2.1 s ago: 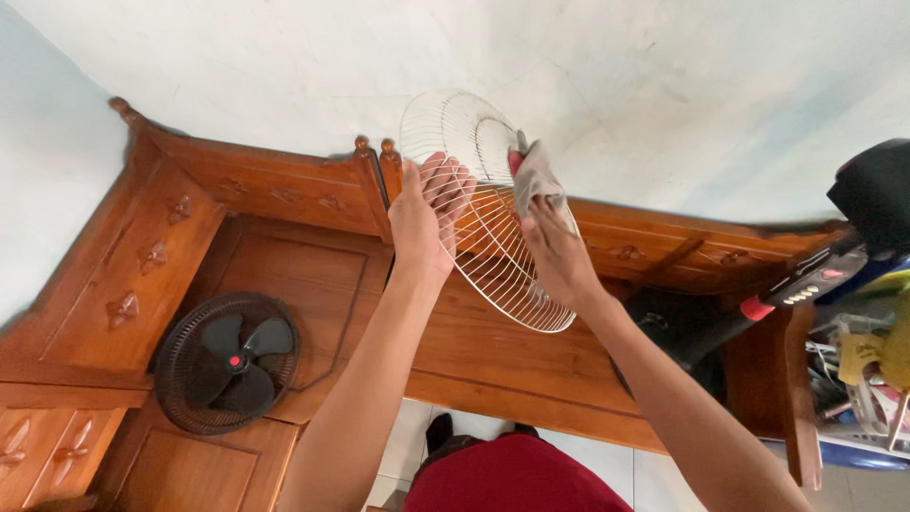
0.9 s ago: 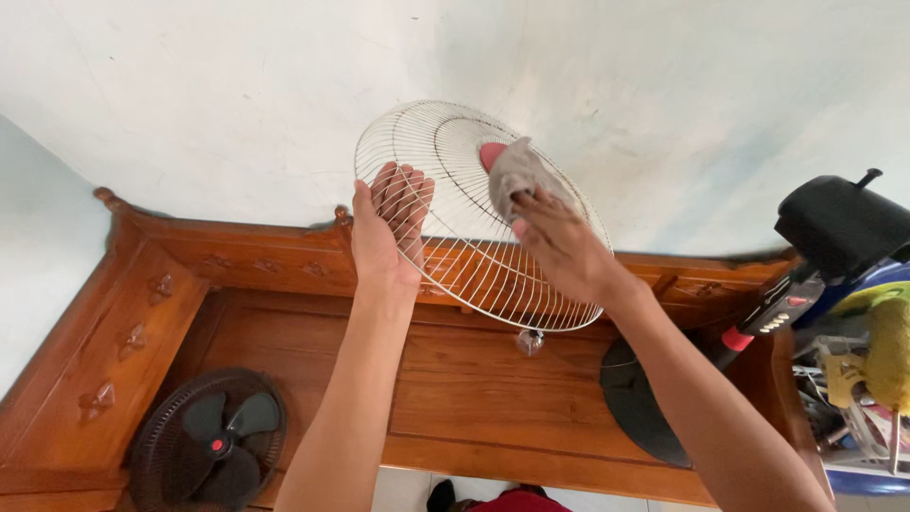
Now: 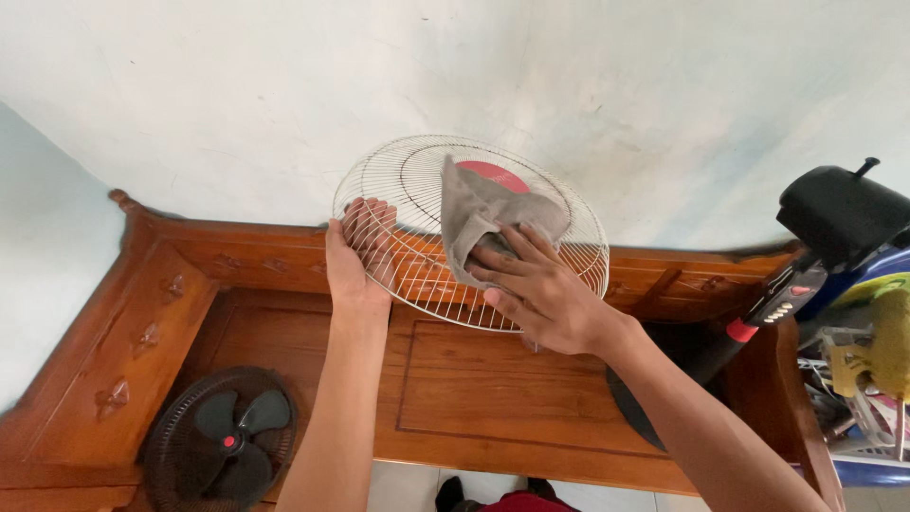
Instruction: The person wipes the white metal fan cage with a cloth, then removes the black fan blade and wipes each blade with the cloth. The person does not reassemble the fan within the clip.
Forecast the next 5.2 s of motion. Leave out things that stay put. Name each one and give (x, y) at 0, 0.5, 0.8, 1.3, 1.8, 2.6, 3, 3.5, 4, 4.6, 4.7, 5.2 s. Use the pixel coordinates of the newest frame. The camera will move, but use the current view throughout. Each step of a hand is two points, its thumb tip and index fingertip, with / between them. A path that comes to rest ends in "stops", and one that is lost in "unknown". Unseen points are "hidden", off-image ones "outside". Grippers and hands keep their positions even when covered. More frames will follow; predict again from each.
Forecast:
gray cloth: (491, 216) (497, 215) (509, 224) (516, 202) (523, 206) (542, 228) (549, 221) (555, 238) (571, 237) (582, 228) (570, 212) (575, 193)
left hand: (328, 223)/(361, 198) (331, 223)/(361, 197) (339, 222)/(370, 194) (349, 228)/(375, 199) (342, 224)/(368, 197) (349, 213)/(381, 189) (354, 211)/(386, 189) (341, 213)/(371, 192) (340, 212)/(374, 190) (351, 212)/(387, 192) (353, 212)/(390, 193) (359, 210)/(396, 194)
right hand: (492, 285)/(476, 253) (511, 264)/(501, 242) (531, 281)/(505, 253) (527, 240)/(517, 223) (523, 246)/(513, 232) (514, 269)/(519, 241) (523, 255)/(528, 229) (543, 272)/(546, 241) (557, 255)/(563, 231) (564, 227)/(557, 231) (543, 231)/(540, 220) (564, 217)/(563, 205)

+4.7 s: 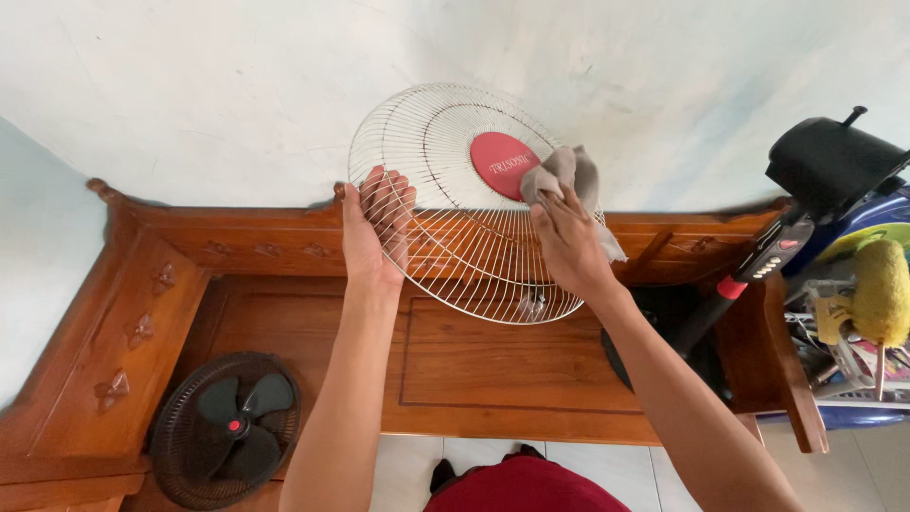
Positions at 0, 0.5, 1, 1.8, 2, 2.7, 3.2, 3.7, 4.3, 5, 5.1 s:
white wire fan cage with red center badge: (476, 201) (480, 202) (478, 201) (482, 199) (479, 198) (486, 217) (483, 222) (493, 233) (485, 226) stops
gray cloth: (566, 181) (570, 164) (585, 178) (602, 159) (589, 165) (587, 162) (587, 160) (609, 151) (580, 145) (551, 104) (553, 104)
left hand: (344, 188)/(381, 168) (351, 186)/(388, 168) (350, 187)/(388, 171) (342, 186)/(382, 175) (341, 186)/(381, 177) (353, 194)/(391, 194) (357, 199)/(397, 202) (389, 204)/(431, 225) (405, 191)/(444, 209) (449, 213)/(479, 228) (456, 215)/(481, 227)
right hand: (540, 201)/(536, 191) (559, 188)/(558, 177) (575, 188)/(569, 192) (599, 172)/(591, 179) (569, 177)/(581, 146) (580, 179)/(589, 153) (579, 178)/(581, 150) (597, 156)/(598, 132) (585, 144)/(586, 117) (551, 119)/(549, 92) (552, 124)/(557, 96)

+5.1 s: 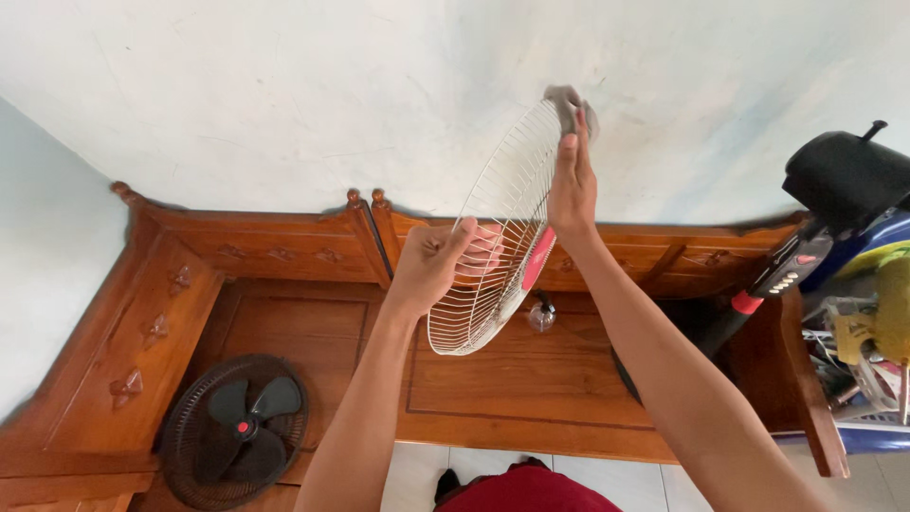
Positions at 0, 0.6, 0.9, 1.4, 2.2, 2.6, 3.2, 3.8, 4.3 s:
white wire fan cage with red center badge: (498, 232) (487, 247) (497, 218) (486, 227) (489, 211) (484, 210) (495, 212) (489, 208) (490, 203)
gray cloth: (572, 111) (538, 140) (563, 157) (502, 155) (546, 197) (564, 191) (560, 190) (563, 182) (557, 187)
left hand: (470, 220)/(495, 233) (479, 211)/(478, 231) (494, 223)/(479, 223) (440, 201)/(451, 213) (397, 191)/(406, 194) (406, 200)/(417, 206) (417, 196)/(422, 200) (411, 190)/(421, 202) (390, 186)/(400, 196)
right hand: (570, 131)/(576, 103) (513, 182)/(521, 141) (541, 184)/(548, 166) (484, 198)/(484, 166) (521, 242)/(521, 223) (538, 193)/(524, 206) (541, 199)/(545, 179) (546, 194)/(533, 211) (530, 213)/(523, 205)

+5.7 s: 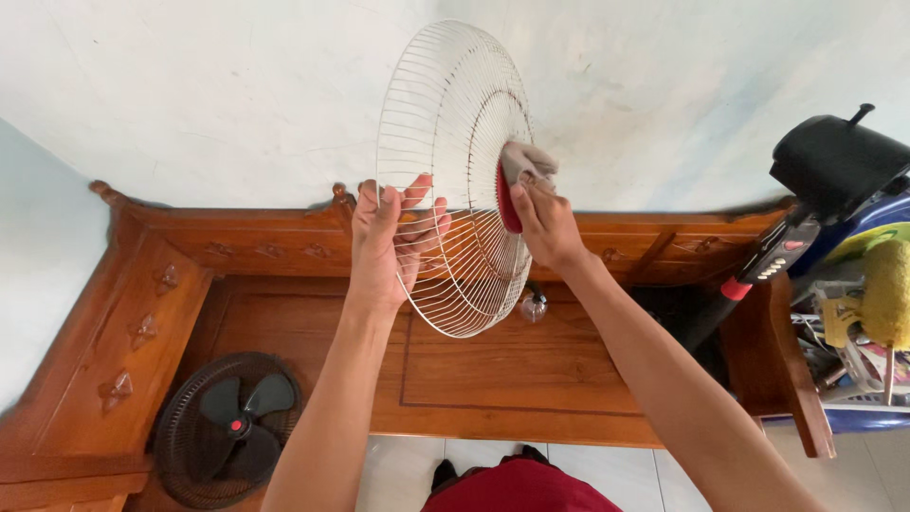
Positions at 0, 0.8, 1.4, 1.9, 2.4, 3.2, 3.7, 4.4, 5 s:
white wire fan cage with red center badge: (458, 182) (485, 198) (485, 186) (466, 166) (465, 174) (500, 210) (546, 252) (512, 224) (512, 220)
gray cloth: (528, 164) (553, 175) (555, 188) (531, 207) (542, 232) (724, 173) (496, 136) (431, 162) (439, 174)
left hand: (387, 189)/(394, 200) (405, 182)/(414, 197) (429, 187)/(433, 202) (524, 250)/(512, 243) (456, 208)/(438, 173) (366, 220)/(375, 178) (423, 198)/(427, 175) (394, 188)/(394, 168) (402, 182)/(401, 149)
right hand: (519, 181)/(510, 192) (531, 190)/(532, 163) (542, 188)/(537, 175) (585, 171)/(522, 170) (585, 220)/(561, 200) (761, 148)/(749, 137) (457, 156)/(469, 138) (430, 196)/(429, 159) (432, 214)/(425, 176)

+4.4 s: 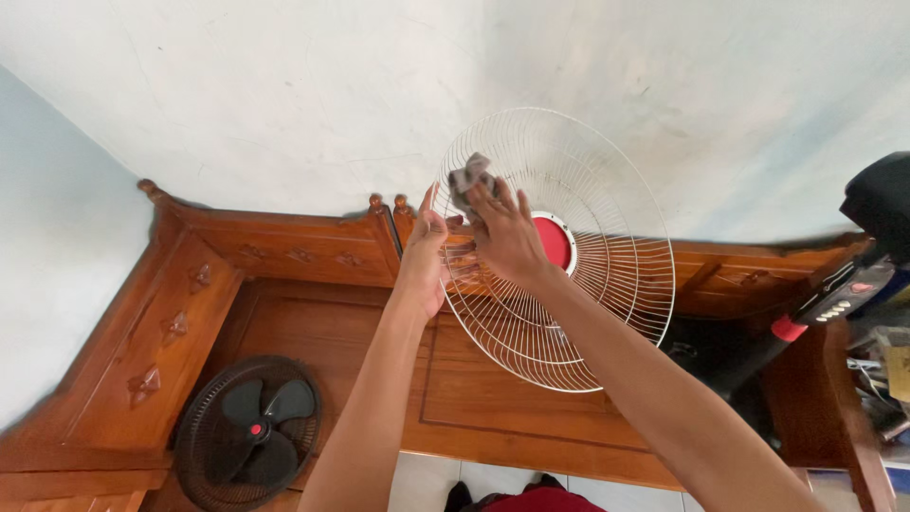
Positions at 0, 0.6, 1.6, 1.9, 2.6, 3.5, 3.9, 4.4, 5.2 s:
white wire fan cage with red center badge: (552, 249) (553, 245) (558, 251) (558, 256) (558, 245) (544, 229) (547, 224) (533, 210) (558, 208)
gray cloth: (471, 182) (478, 194) (487, 212) (485, 234) (487, 213) (482, 261) (480, 267) (502, 274) (506, 280)
left hand: (435, 208)/(433, 186) (444, 202)/(444, 168) (452, 215)/(443, 181) (455, 211)/(449, 183) (464, 223)/(450, 180) (440, 198)/(435, 169) (453, 205)/(434, 169) (415, 204)/(406, 181) (453, 202)/(431, 175)
right hand: (468, 215)/(468, 179) (469, 234)/(465, 195) (479, 249)/(475, 231) (478, 257)/(473, 251) (472, 246)/(466, 228) (478, 296)/(472, 269) (482, 302)/(477, 274) (503, 314)/(491, 300) (496, 307)/(485, 284)

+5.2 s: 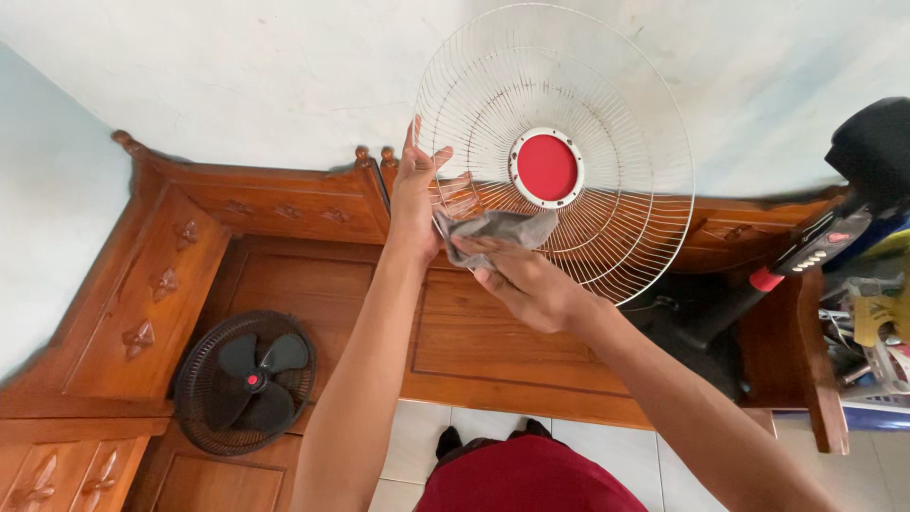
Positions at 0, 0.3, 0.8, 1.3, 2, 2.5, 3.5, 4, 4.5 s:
white wire fan cage with red center badge: (552, 159) (555, 156) (550, 155) (551, 164) (523, 137) (516, 138) (521, 137) (514, 139) (517, 162)
gray cloth: (495, 235) (487, 220) (557, 193) (494, 233) (529, 190) (505, 213) (546, 205) (549, 210) (565, 192)
left hand: (439, 152)/(417, 124) (442, 145)/(419, 108) (422, 150)/(423, 126) (430, 158)/(429, 137) (381, 157)/(376, 141) (362, 165)/(366, 144) (386, 156)/(376, 132) (391, 156)/(383, 130) (395, 160)/(385, 135)
right hand: (484, 262)/(473, 240) (483, 250)/(476, 219) (547, 202)/(544, 216) (511, 278)/(510, 283) (510, 242)/(497, 232) (510, 254)/(496, 245) (548, 243)/(536, 229) (562, 240)/(569, 255) (566, 200)/(567, 214)

